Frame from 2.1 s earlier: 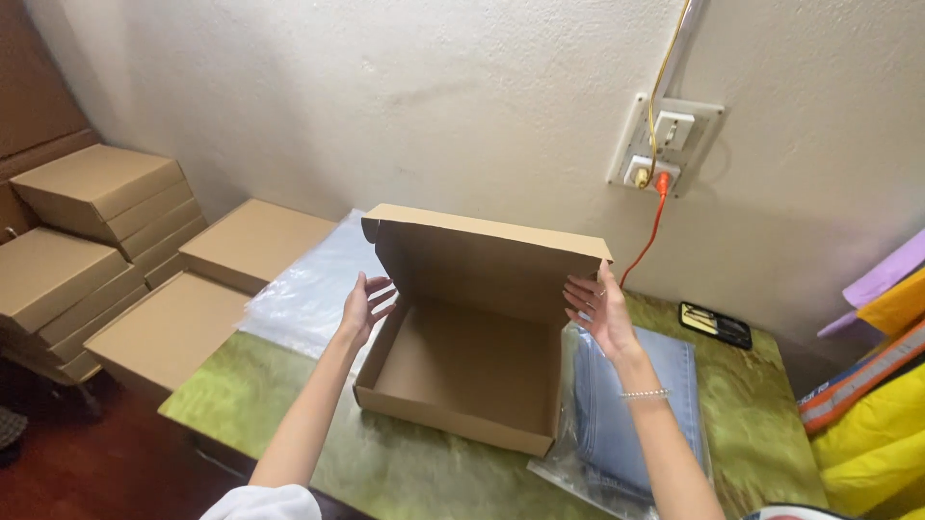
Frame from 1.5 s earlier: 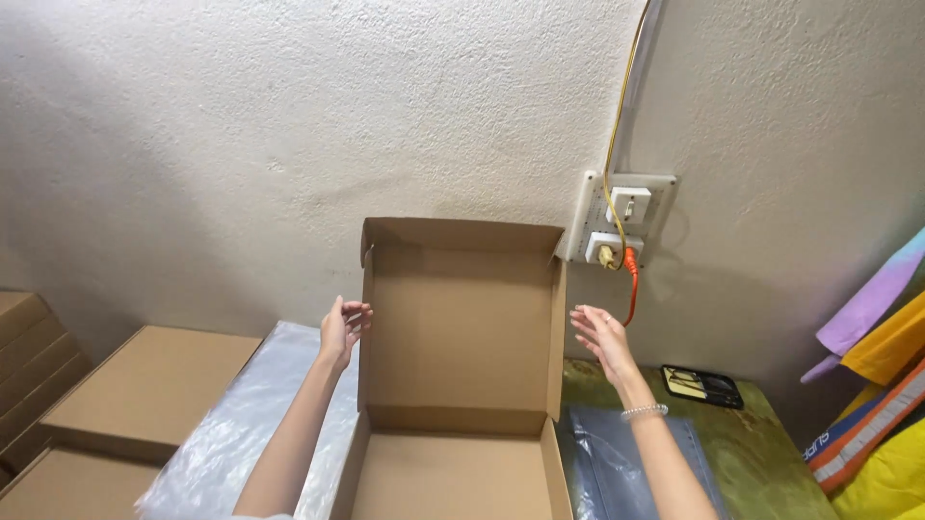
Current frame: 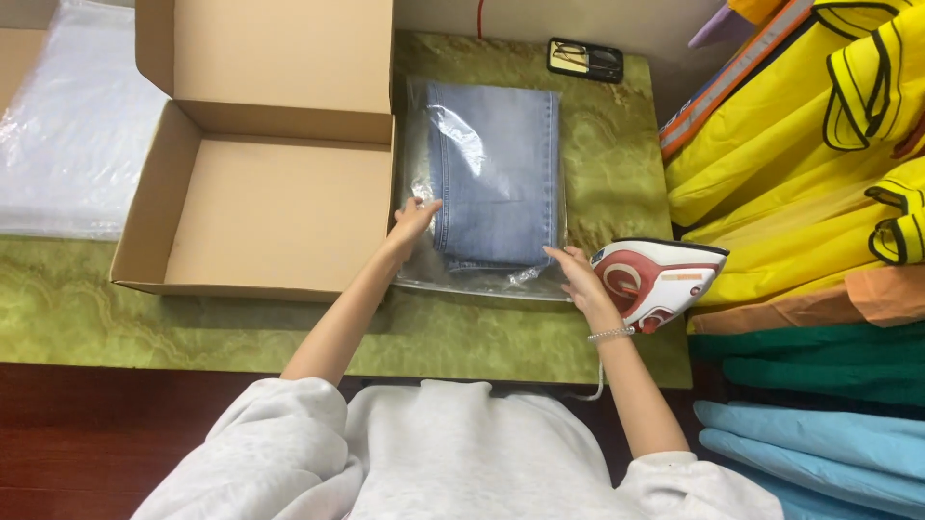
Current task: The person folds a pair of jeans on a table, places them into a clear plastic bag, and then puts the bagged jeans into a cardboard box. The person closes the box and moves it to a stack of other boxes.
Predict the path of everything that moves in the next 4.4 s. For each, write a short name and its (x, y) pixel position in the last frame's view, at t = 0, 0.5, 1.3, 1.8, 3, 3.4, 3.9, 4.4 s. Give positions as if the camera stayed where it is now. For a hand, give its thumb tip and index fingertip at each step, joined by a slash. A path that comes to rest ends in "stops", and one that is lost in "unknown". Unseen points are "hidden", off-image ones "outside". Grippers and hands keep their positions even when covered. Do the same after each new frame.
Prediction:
folded jeans in clear plastic bag: (491, 181) (488, 182) (504, 172) (547, 155) (301, 186) (297, 200) (312, 207) (311, 204)
left hand: (443, 202)/(420, 203) (449, 213)/(417, 221) (501, 212)/(494, 219) (427, 164)/(483, 181) (120, 187)/(159, 193) (149, 176)/(159, 168) (170, 191)/(144, 165) (180, 180)/(183, 165)
right hand: (542, 246)/(566, 248) (541, 249)/(564, 258) (537, 208)/(544, 225) (589, 137)/(578, 139) (393, 171)/(385, 171) (346, 183)/(347, 187) (365, 197)/(390, 181) (381, 181)/(382, 166)

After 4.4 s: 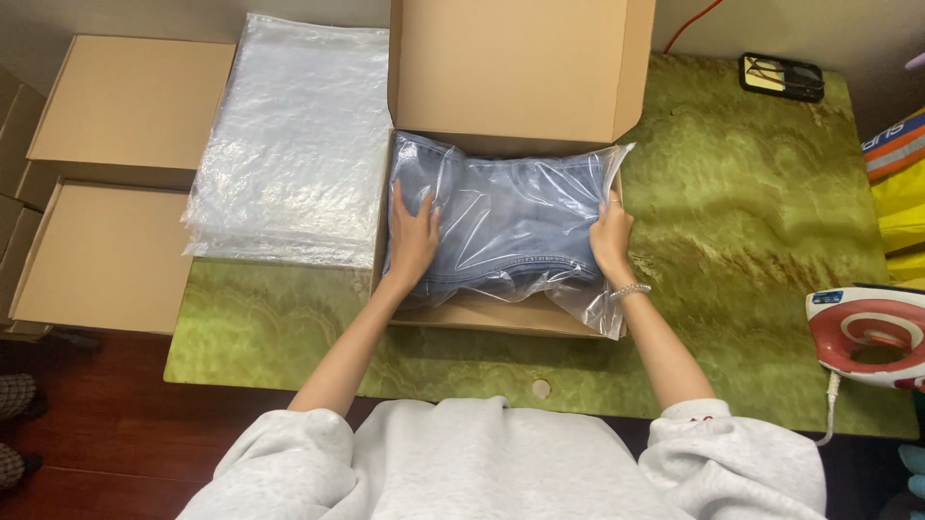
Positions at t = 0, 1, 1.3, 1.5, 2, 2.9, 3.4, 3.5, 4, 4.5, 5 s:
left hand: (437, 211)/(433, 195) (496, 253)/(479, 209) (492, 250)/(477, 211) (511, 228)/(501, 202) (558, 269)/(549, 226) (460, 250)/(441, 182) (432, 264)/(425, 205) (432, 269)/(422, 217) (433, 270)/(416, 219) (409, 149)/(398, 141) (400, 48)/(409, 71)
right hand: (602, 208)/(602, 193) (510, 227)/(533, 183) (515, 231)/(534, 194) (554, 228)/(560, 206) (544, 240)/(564, 215) (556, 309)/(558, 213) (553, 263)/(556, 195) (530, 266)/(523, 190) (515, 266)/(518, 188) (597, 227)/(621, 185) (600, 245)/(612, 217)

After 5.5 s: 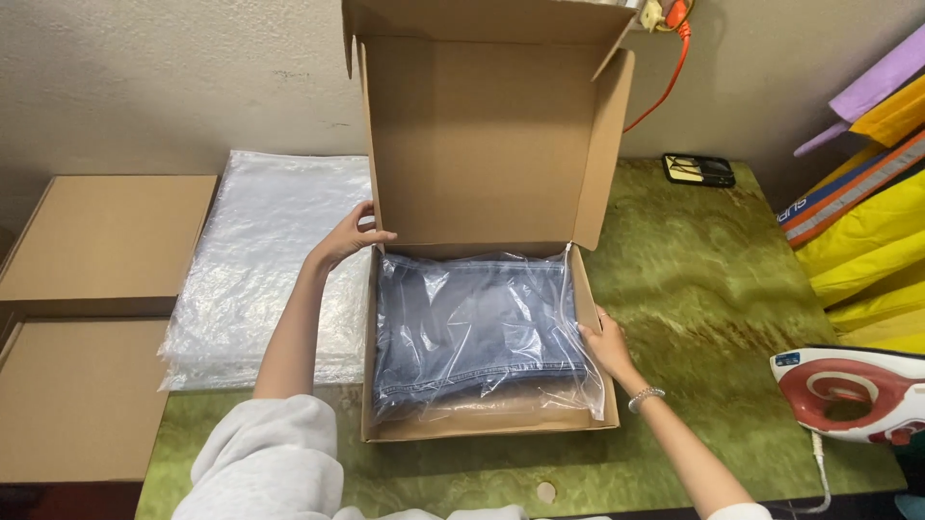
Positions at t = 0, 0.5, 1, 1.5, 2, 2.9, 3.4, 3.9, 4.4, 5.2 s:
brown cardboard mailer box: (484, 243) (498, 330) (488, 344) (491, 349) (493, 355) (503, 303) (497, 298) (498, 299) (495, 300) (496, 311)
left hand: (400, 241)/(385, 203) (374, 298)/(377, 252) (392, 324)/(388, 303) (401, 332)/(385, 310) (373, 408)/(371, 363) (410, 353)/(381, 327) (401, 350)/(381, 347) (394, 325)/(376, 346) (390, 349)/(367, 366) (398, 354)/(396, 379)
right hand: (577, 329)/(584, 304) (613, 274)/(601, 262) (584, 306)/(580, 287) (574, 330)/(587, 303) (630, 386)/(615, 357) (616, 352)/(625, 319) (597, 357)/(603, 354) (606, 327)/(594, 342) (585, 332)/(593, 352) (577, 349)/(584, 381)

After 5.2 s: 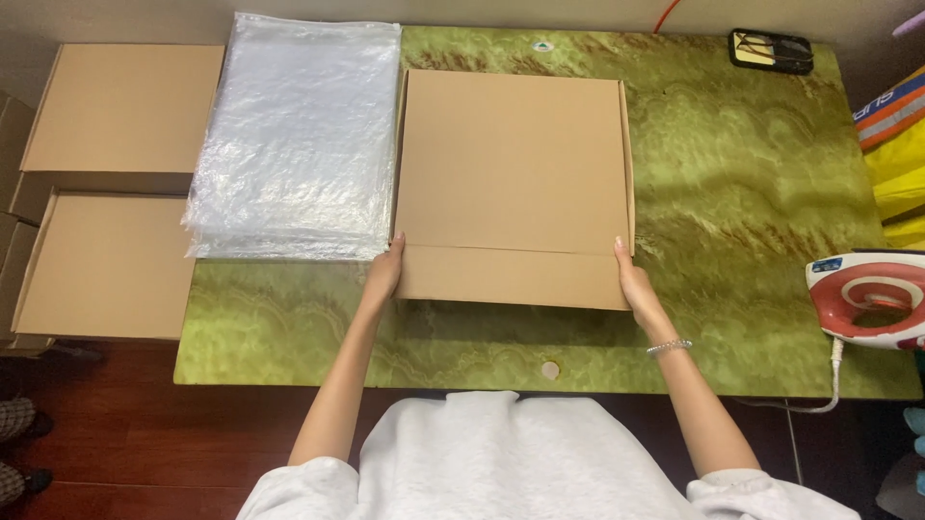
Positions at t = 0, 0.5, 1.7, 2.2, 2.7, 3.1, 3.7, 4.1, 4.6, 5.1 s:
brown cardboard mailer box: (513, 188) (513, 190) (506, 168) (511, 171) (537, 272) (506, 370) (48, 513) outside outside (29, 296)
left hand: (409, 230)/(408, 258) (401, 232)/(405, 261) (414, 221)/(378, 209) (405, 191)/(405, 209) (433, 316)/(423, 299) (383, 464)/(381, 416) outside outside outside outside
right hand: (596, 228)/(600, 268) (598, 235)/(597, 277) (596, 222)/(642, 221) (620, 211)/(611, 228) (651, 335)/(637, 327) (637, 428)/(626, 406) (211, 469)/(236, 434) (55, 476)/(108, 441) (83, 352)/(126, 347) (121, 308)/(169, 313)

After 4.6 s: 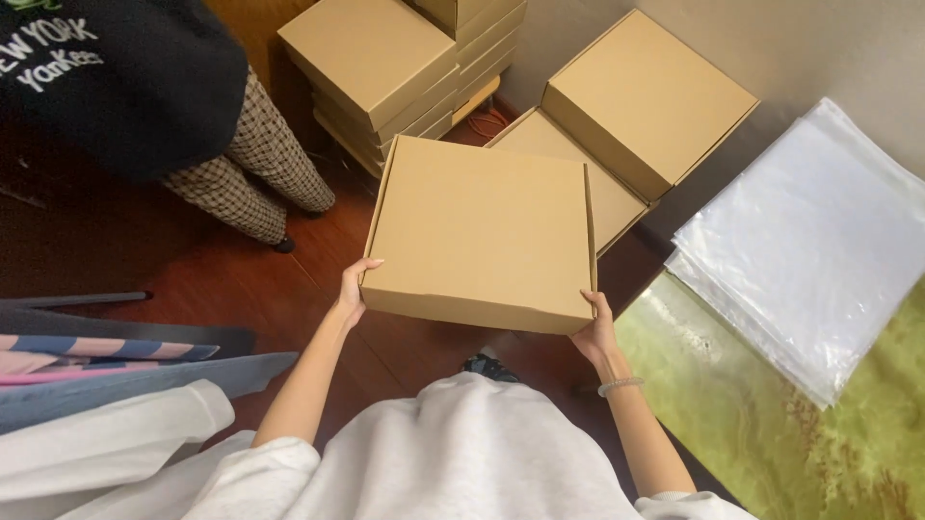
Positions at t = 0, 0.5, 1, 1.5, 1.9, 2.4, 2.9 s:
brown cardboard mailer box: (481, 233) (530, 194) (549, 167) (549, 167) (547, 168) (551, 173) (555, 176)
left hand: (378, 262)/(380, 259) (438, 181)/(436, 189) (471, 126)/(464, 148) (460, 134)/(460, 146) (460, 138)/(450, 152) (477, 128)/(470, 149) (473, 136)/(469, 153)
right hand: (584, 288)/(571, 290) (601, 266)/(589, 279) (596, 240)/(584, 262) (575, 245)/(582, 260) (574, 251)/(568, 271) (580, 267)/(576, 278) (578, 276)/(584, 284)

